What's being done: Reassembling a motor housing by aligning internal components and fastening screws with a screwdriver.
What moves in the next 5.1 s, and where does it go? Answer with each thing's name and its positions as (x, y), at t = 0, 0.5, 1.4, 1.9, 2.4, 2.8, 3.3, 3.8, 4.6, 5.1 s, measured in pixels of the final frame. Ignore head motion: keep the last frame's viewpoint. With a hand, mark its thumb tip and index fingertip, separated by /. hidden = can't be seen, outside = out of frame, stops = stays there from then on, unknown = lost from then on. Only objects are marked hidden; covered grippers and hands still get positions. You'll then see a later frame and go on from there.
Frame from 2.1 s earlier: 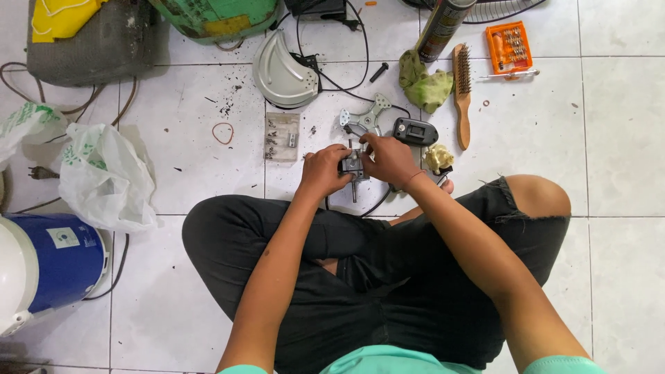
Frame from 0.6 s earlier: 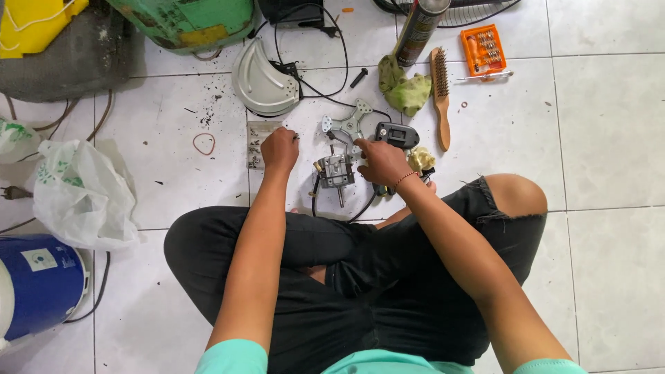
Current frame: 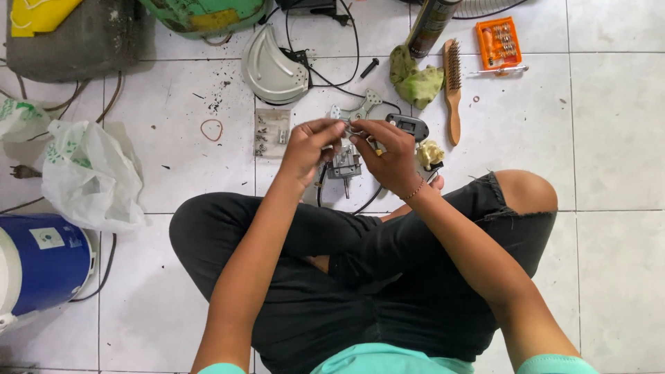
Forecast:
small screw: (347, 127) (358, 154) hidden hidden hidden hidden hidden hidden hidden hidden
left hand: (340, 124)/(341, 124) (319, 152)/(324, 133) (330, 173)/(336, 151) (330, 171)/(334, 153) stops
right hand: (351, 135)/(349, 124) (363, 157)/(358, 153) (343, 172)/(340, 174) stops

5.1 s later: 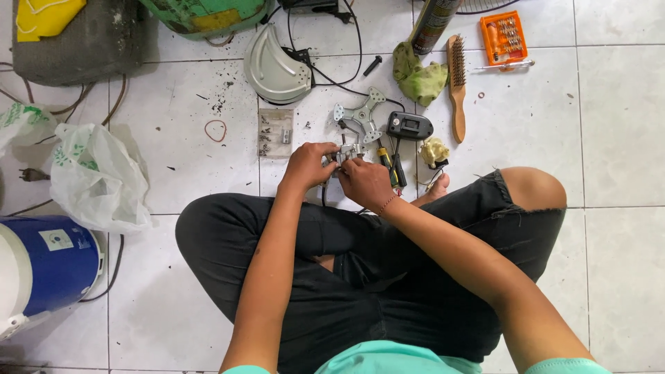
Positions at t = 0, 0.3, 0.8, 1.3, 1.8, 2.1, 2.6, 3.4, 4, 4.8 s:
left hand: (335, 165)/(338, 150) (335, 165)/(338, 150) (335, 165)/(338, 150) (335, 165)/(338, 151) (335, 166)/(338, 151) (335, 165)/(338, 151) (336, 165)/(339, 150) (335, 166)/(338, 152) (335, 166)/(338, 151) (340, 182)/(337, 140)
right hand: (342, 172)/(346, 170) (342, 172)/(345, 171) (342, 173)/(345, 172) (342, 173)/(345, 172) (343, 174)/(346, 173) (343, 174)/(347, 175) (345, 179)/(343, 174) (344, 171)/(348, 174) (342, 179)/(349, 175) (402, 169)/(408, 163)

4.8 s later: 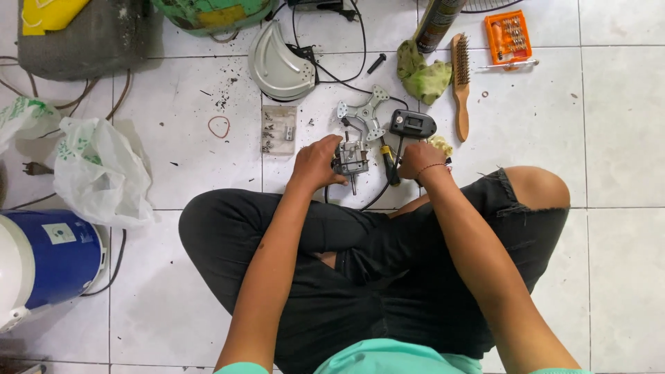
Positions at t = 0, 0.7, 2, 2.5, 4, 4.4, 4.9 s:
black-handled screwdriver: (400, 166) (359, 156) (337, 164) stops
left hand: (344, 181)/(341, 139) (342, 177)/(339, 140) (344, 170)/(346, 147) (344, 170)/(345, 152) (343, 170)/(343, 152) (343, 171)/(344, 154) (342, 173)/(342, 161)
right hand: (406, 169)/(412, 163) (363, 162)/(357, 146) (342, 165)/(330, 156) (344, 163)/(330, 155) (336, 163)/(329, 156) (336, 167)/(326, 157) (330, 167)/(325, 153)

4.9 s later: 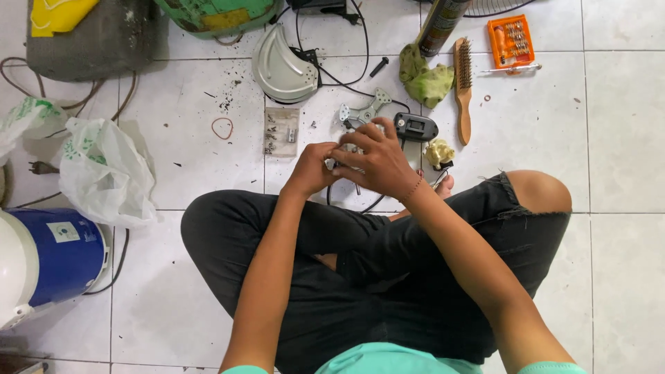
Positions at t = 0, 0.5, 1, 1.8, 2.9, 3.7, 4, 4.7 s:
right hand: (334, 167)/(329, 152) (337, 164)/(334, 152) (337, 165)/(334, 153) (337, 167)/(347, 156) (340, 166)/(339, 157) stops

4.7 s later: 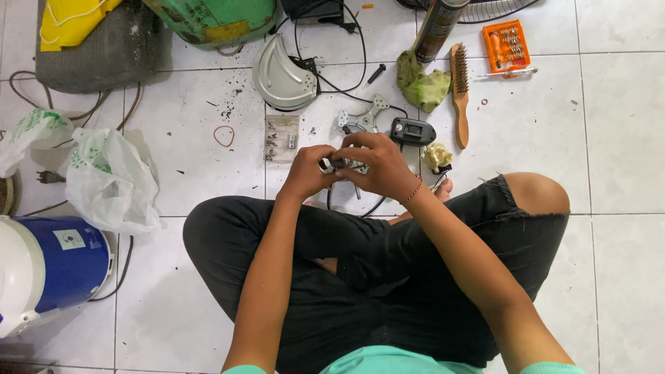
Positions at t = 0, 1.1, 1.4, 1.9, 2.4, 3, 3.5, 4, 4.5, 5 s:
black-handled screwdriver: (339, 162) (363, 146) (362, 148) (354, 154) (350, 157) (338, 166) (341, 163) (342, 166) (339, 163) (340, 161)
left hand: (344, 170)/(341, 163) (341, 180)/(342, 176) (341, 174)/(339, 175) (343, 174)/(338, 172) (336, 164)/(338, 159) (342, 181)/(343, 175) (344, 183)/(345, 173) (344, 171)/(345, 161) stops
right hand: (341, 168)/(334, 153) (359, 151)/(356, 136) (359, 154)/(355, 140) (352, 159)/(349, 146) (350, 162)/(346, 149) (346, 163)/(334, 157) (341, 165)/(334, 154) (346, 164)/(339, 161) (341, 168)/(337, 159) (339, 168)/(339, 157)

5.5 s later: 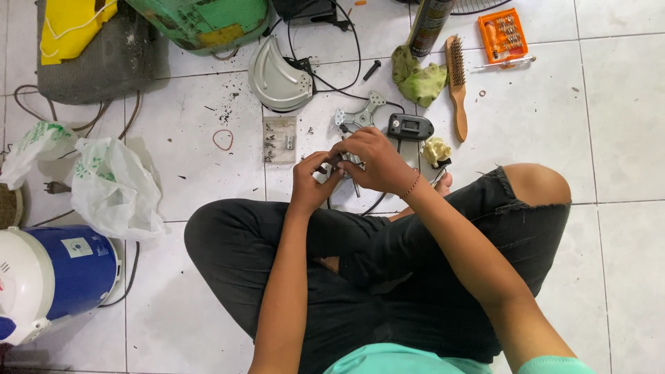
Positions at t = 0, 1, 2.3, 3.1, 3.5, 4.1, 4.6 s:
black-handled screwdriver: (336, 160) (381, 146) (414, 152) (414, 152) (414, 152) (404, 167) (357, 148)
left hand: (343, 166)/(341, 160) (342, 173)/(340, 172) (330, 171)/(329, 168) (338, 178)/(339, 171) stops
right hand: (340, 163)/(334, 152) (387, 124)/(387, 100) (356, 176)/(347, 137) (354, 161)/(347, 143) (357, 159)/(346, 140) (403, 158)/(410, 158) (358, 158)/(361, 138)

